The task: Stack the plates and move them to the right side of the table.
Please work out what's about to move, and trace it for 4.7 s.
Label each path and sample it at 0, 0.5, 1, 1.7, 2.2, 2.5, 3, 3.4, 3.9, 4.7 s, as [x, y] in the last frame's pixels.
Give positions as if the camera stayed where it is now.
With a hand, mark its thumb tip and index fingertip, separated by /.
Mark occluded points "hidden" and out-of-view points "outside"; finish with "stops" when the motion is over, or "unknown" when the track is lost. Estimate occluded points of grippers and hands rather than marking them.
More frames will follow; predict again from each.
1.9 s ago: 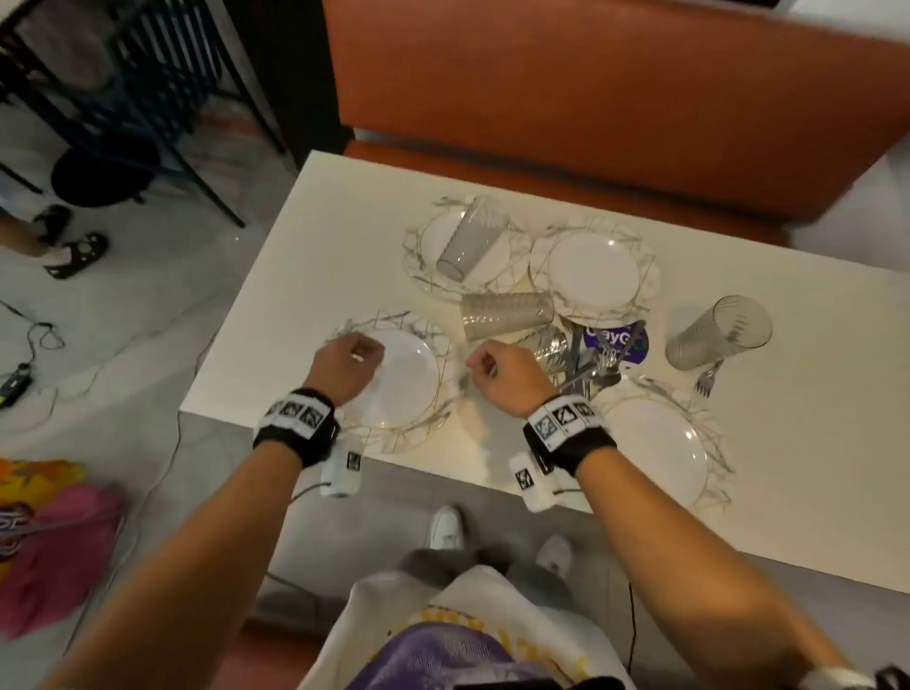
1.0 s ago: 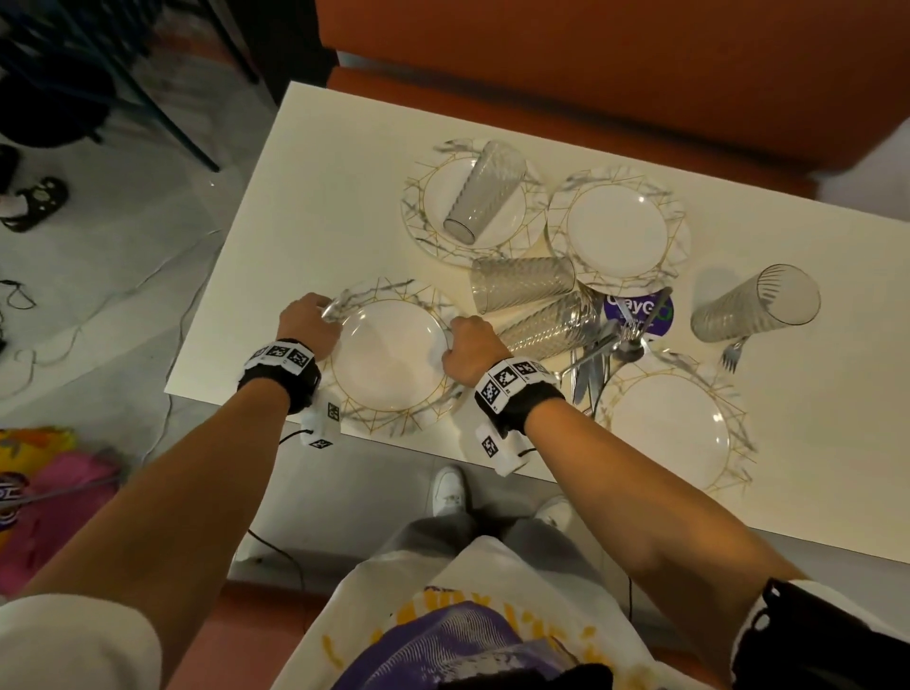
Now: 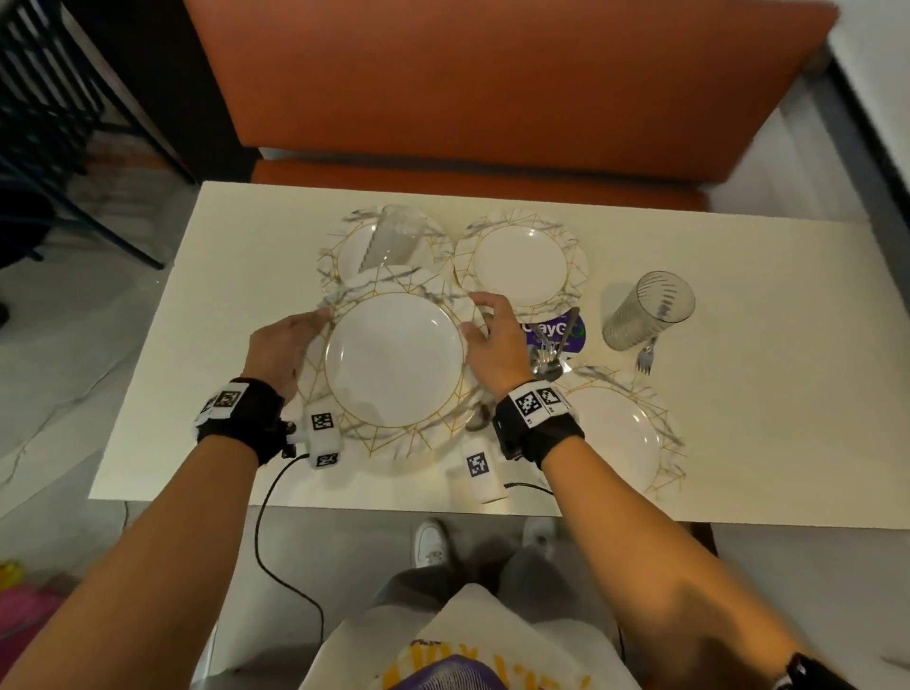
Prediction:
white plate with marbled gold rim: [394, 361] [502, 351] [520, 354] [491, 356] hidden hidden hidden hidden hidden hidden
white plate with marbled gold rim: [614, 438] [614, 438] [599, 446] [629, 380] [482, 365] [448, 330] [396, 251] [393, 247] [399, 241] hidden
white plate with marbled gold rim: [520, 265] [520, 265] [520, 265] [520, 265] [520, 265] [520, 265] [520, 265] [520, 266] [569, 178] [363, 287]
left hand: [326, 313]/[329, 315] [444, 321]/[449, 315] [467, 324]/[462, 315] [445, 320]/[450, 313] [407, 311]/[416, 316] [394, 305]/[369, 279] [344, 237]/[311, 199] [345, 234]/[312, 200] [345, 228]/[320, 190] [300, 254]/[269, 229]
right hand: [469, 329]/[473, 298] [625, 356]/[616, 344] [661, 443]/[665, 447] [724, 353]/[709, 344] [576, 345]/[574, 323] [536, 308]/[529, 290] [560, 262]/[586, 255] [565, 279]/[599, 268] [649, 155]/[650, 130] [427, 257]/[429, 238]

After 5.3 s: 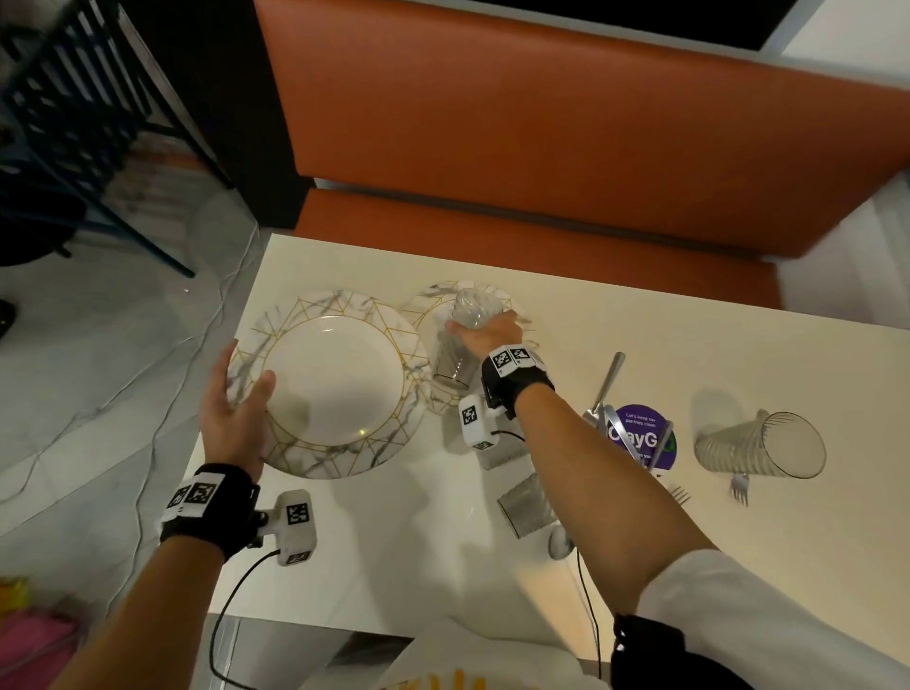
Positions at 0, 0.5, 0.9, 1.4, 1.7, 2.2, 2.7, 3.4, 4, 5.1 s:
white plate with marbled gold rim: [333, 381] [374, 360] [392, 360] [393, 356] [386, 357] [350, 352] [359, 361] hidden hidden hidden
white plate with marbled gold rim: [466, 336] [466, 336] [466, 336] [466, 336] [466, 336] [468, 334] [506, 295] [447, 386] [669, 403] [893, 541]
clear ribbed cup: [464, 339] [584, 310] [608, 335] stops
left hand: [268, 375]/[238, 340] [317, 354]/[287, 317] [336, 358]/[305, 325] [341, 355]/[308, 325] [332, 357]/[301, 324] [295, 351]/[260, 319] [302, 354]/[269, 321] [351, 352]/[354, 328] [612, 354]/[586, 303] [849, 512]/[812, 470]
right hand: [448, 319]/[514, 314] [567, 320]/[614, 299] [582, 357]/[636, 328] [569, 401]/[567, 393] [521, 370]/[538, 377] [523, 354]/[536, 340] [595, 269]/[589, 251] [546, 377]/[545, 351] [758, 417]/[792, 386] outside

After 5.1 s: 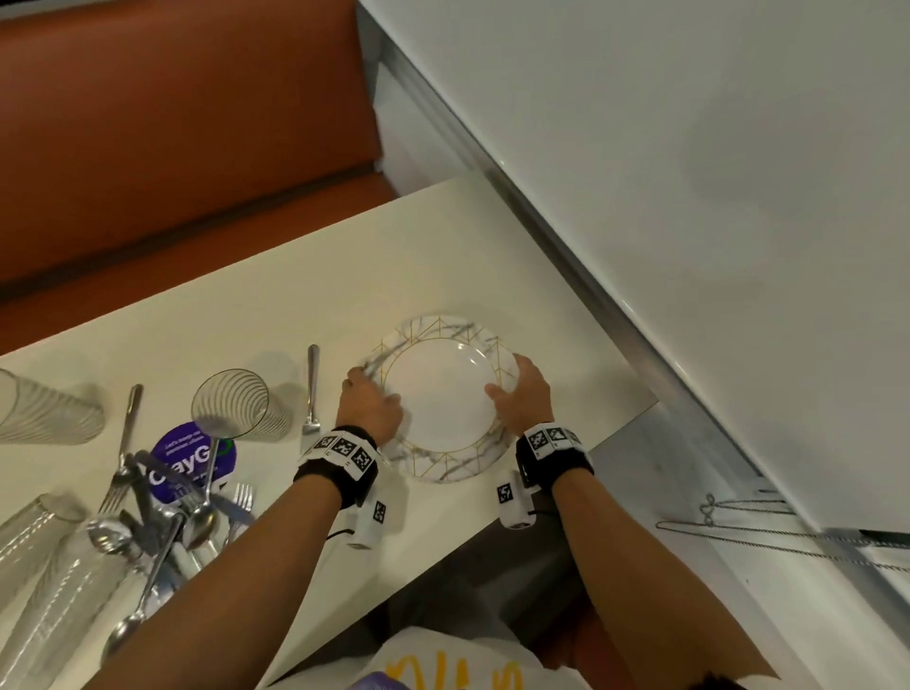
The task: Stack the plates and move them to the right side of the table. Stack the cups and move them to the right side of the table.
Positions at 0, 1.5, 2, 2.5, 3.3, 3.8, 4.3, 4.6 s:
white plate with marbled gold rim: [439, 396] [521, 353] stops
clear ribbed cup: [43, 410] [43, 410] [43, 410] [43, 410] [23, 403] [84, 379] [347, 281] [469, 243]
clear ribbed cup: [240, 407] [240, 407] [248, 407] outside outside outside [206, 317] [356, 259]
left hand: [393, 398]/[362, 378] [376, 398]/[382, 390] [192, 490]/[204, 476] [39, 522]/outside outside outside [219, 305]/[184, 299] [382, 266]/[338, 246]
right hand: [486, 387]/[510, 359] [480, 371]/[489, 333] [224, 451]/[251, 365] outside outside/[11, 345] [25, 418]/[77, 350] [313, 294]/[357, 255] [447, 248]/[485, 219]

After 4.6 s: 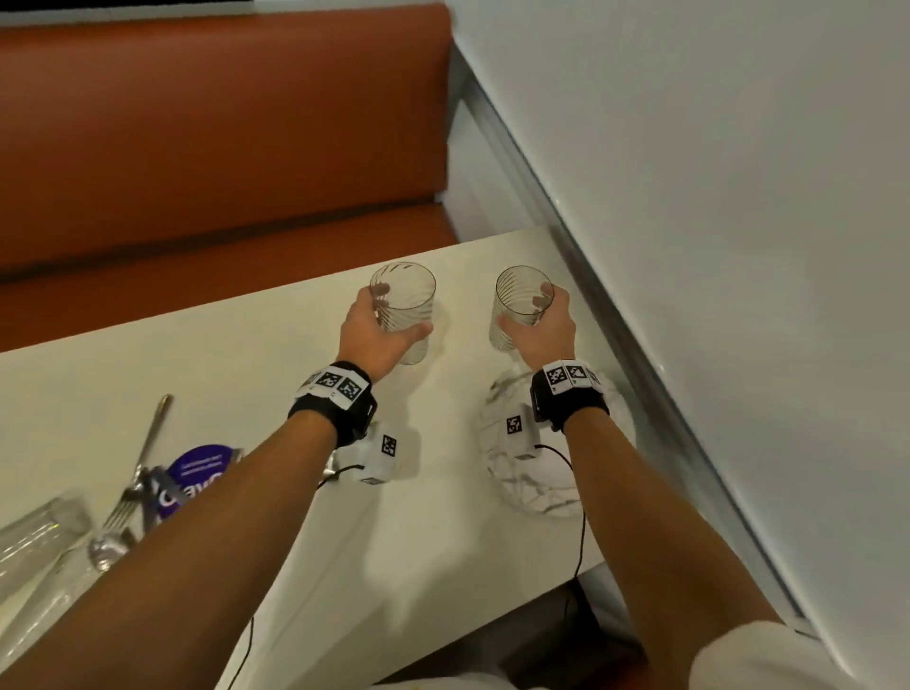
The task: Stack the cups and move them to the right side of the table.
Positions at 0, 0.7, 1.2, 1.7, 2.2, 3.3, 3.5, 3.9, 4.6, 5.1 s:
clear ribbed cup: [520, 306] [557, 270] stops
clear ribbed cup: [404, 309] [502, 278] stops
clear ribbed cup: [38, 541] [38, 541] [38, 541] [38, 541] [38, 541] [251, 408] [348, 381] [394, 356] [493, 340] [522, 325]
clear ribbed cup: [50, 605] [50, 605] [50, 605] [50, 605] [50, 605] [353, 410] [426, 378] [474, 350] [570, 321] [578, 316]
left hand: [430, 325]/[388, 294] [522, 305]/[485, 268] [445, 352]/[442, 341] [185, 466]/[197, 449] outside [258, 432]/[204, 383] [367, 402]/[318, 353] [425, 376]/[372, 334] [523, 364]/[482, 320] [548, 356]/[505, 310]
right hand: [499, 313]/[543, 288] [538, 288]/[577, 259] [530, 347]/[545, 321] [288, 449]/[268, 433] [13, 632]/[58, 546] [315, 433]/[367, 366] [394, 403]/[436, 346] [450, 375]/[499, 336] [544, 326]/[591, 311] [552, 336]/[595, 310]

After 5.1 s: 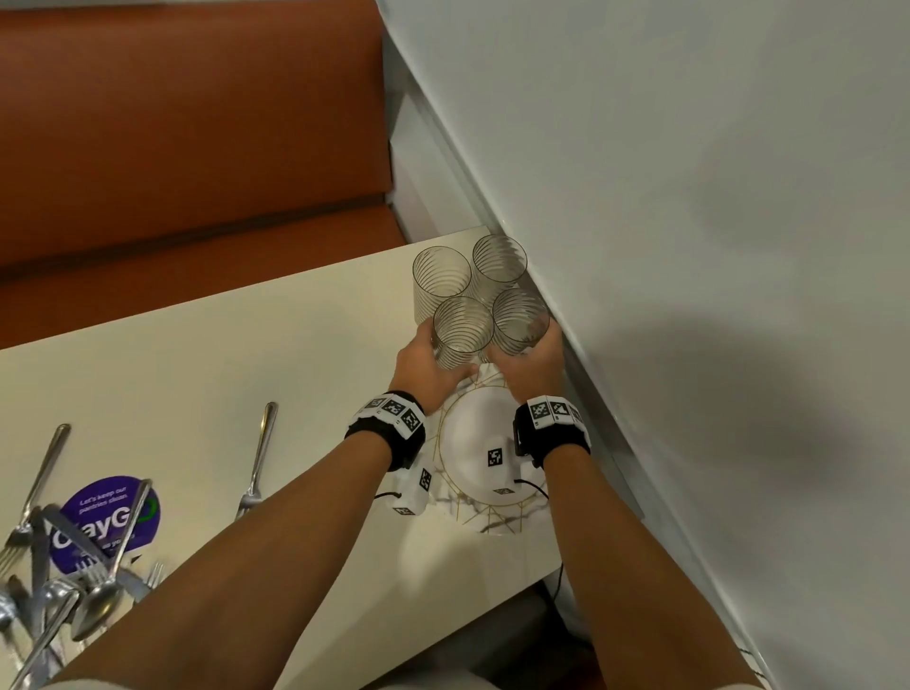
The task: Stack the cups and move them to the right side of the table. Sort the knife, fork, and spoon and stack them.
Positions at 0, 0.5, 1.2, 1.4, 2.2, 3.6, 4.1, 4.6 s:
silver table knife: [92, 552] [92, 552] [92, 552] [92, 552] [159, 515] outside outside outside
silver table knife: hidden hidden hidden hidden hidden hidden [56, 546] [95, 496]
left hand: [481, 365]/[438, 317] [339, 418]/[349, 407] outside [22, 661]/[3, 627] [79, 541]/[92, 513] outside outside [1, 672]/outside
right hand: [485, 344]/[531, 315] [467, 403]/[481, 374] [101, 585]/[86, 580] [124, 593]/[138, 563] [172, 508]/[165, 510] [21, 580]/[25, 551] [45, 549]/[45, 542] [93, 482]/[88, 465]

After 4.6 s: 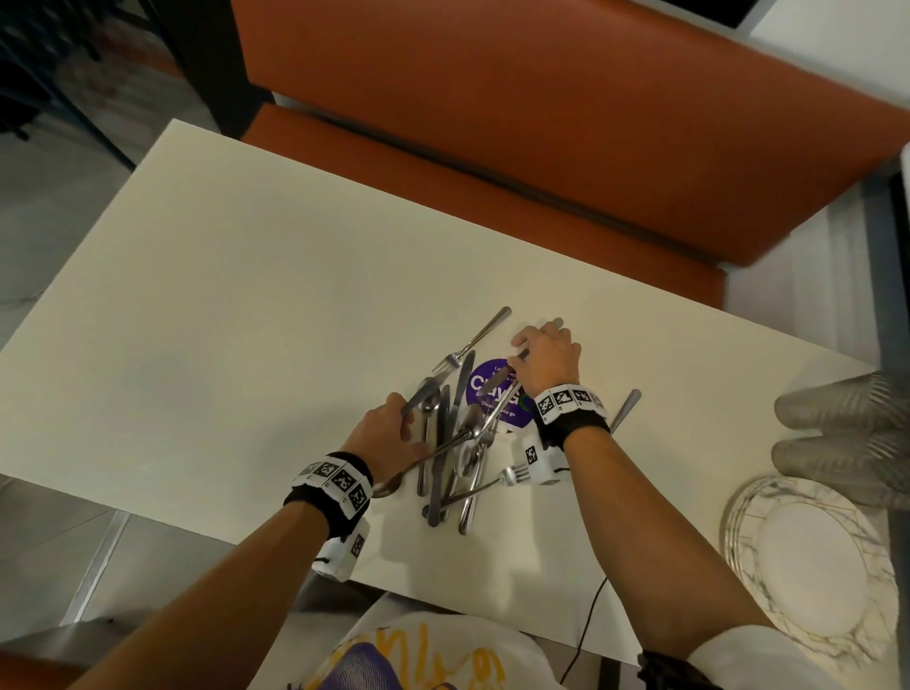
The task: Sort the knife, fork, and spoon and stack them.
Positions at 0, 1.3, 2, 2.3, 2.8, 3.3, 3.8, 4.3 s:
silver table knife: [418, 397] [476, 322] [458, 334] [419, 356] [431, 358] [440, 346] [436, 332] [442, 322]
silver table knife: [505, 370] [484, 312] [464, 324] [422, 351] [436, 354] [444, 343] [440, 327] [447, 317]
silver table knife: [459, 391] [459, 391] [459, 391] [459, 391] [502, 364] [527, 333] [552, 297] [560, 318]
left hand: [430, 444]/[411, 424] [468, 326]/[491, 339] [446, 347]/[469, 363] [430, 375]/[428, 390] [443, 388]/[434, 388] [447, 374]/[439, 376] [440, 357]/[435, 359] [426, 343]/[444, 352]
right hand: [512, 361]/[515, 347] [484, 322]/[490, 320] [481, 301]/[473, 300] [460, 368]/[473, 366] [504, 345]/[520, 344] [504, 338]/[526, 352] [541, 328]/[544, 326] [553, 348]/[560, 342]

